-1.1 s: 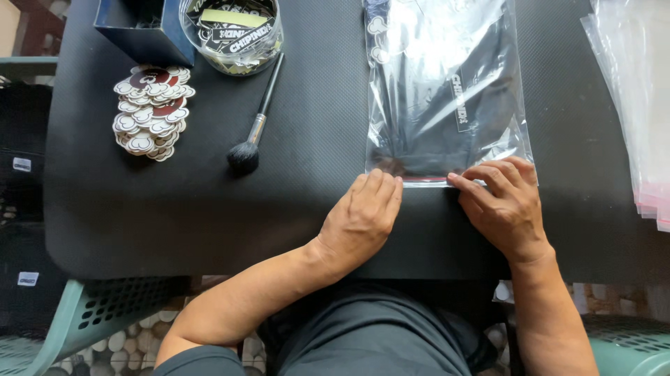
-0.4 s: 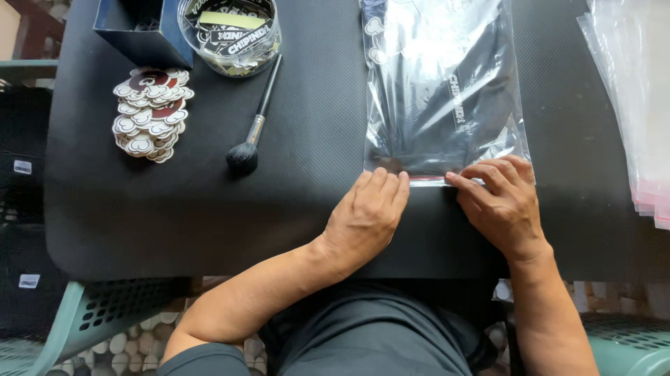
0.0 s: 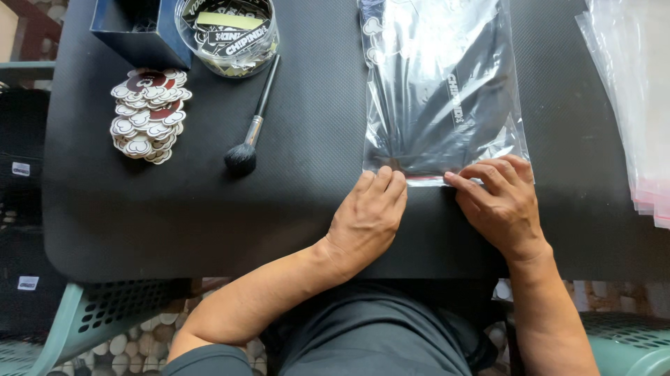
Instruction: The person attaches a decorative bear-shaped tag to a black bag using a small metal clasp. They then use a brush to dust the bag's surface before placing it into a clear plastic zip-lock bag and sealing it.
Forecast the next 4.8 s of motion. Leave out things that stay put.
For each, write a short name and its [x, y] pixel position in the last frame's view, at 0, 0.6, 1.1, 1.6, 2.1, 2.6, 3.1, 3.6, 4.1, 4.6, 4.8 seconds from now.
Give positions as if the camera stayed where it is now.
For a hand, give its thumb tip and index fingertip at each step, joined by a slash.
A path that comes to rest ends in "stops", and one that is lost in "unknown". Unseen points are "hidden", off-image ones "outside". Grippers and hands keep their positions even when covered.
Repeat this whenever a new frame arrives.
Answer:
left hand: [393, 198]/[401, 183] [402, 196]/[406, 184] [405, 196]/[409, 184] [409, 198]/[411, 186] [415, 198]/[417, 183] [416, 202]/[421, 175] [417, 202]/[420, 181] [423, 202]/[427, 180] [431, 202]/[443, 176] stops
right hand: [459, 177]/[446, 177] [459, 177]/[445, 177] [460, 179]/[447, 176] [464, 180]/[449, 178] [480, 178]/[470, 177] [497, 173]/[490, 167] [503, 177]/[489, 172] [514, 178]/[502, 167] [512, 174]/[506, 167] [492, 170]/[508, 162] [493, 170]/[508, 160]

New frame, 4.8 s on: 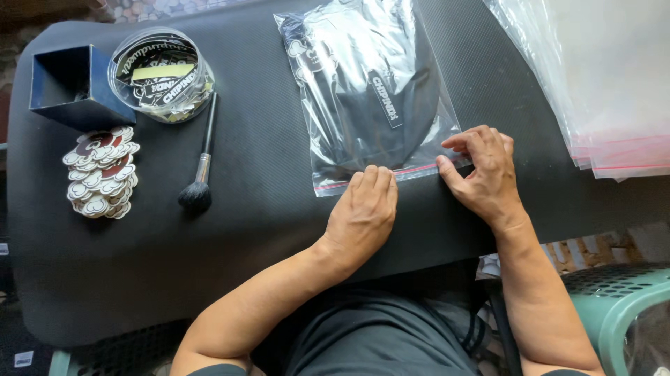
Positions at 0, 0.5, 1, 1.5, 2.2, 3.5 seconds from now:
left hand: [386, 196]/[389, 176] [392, 195]/[399, 175] [391, 199]/[400, 177] [393, 199]/[404, 174] [382, 200]/[384, 177] [336, 130]/[297, 94]
right hand: [435, 158]/[445, 146] [438, 158]/[442, 145] [421, 163]/[443, 151] [415, 167]/[445, 150] [450, 157]/[463, 138] [415, 98]/[444, 67]

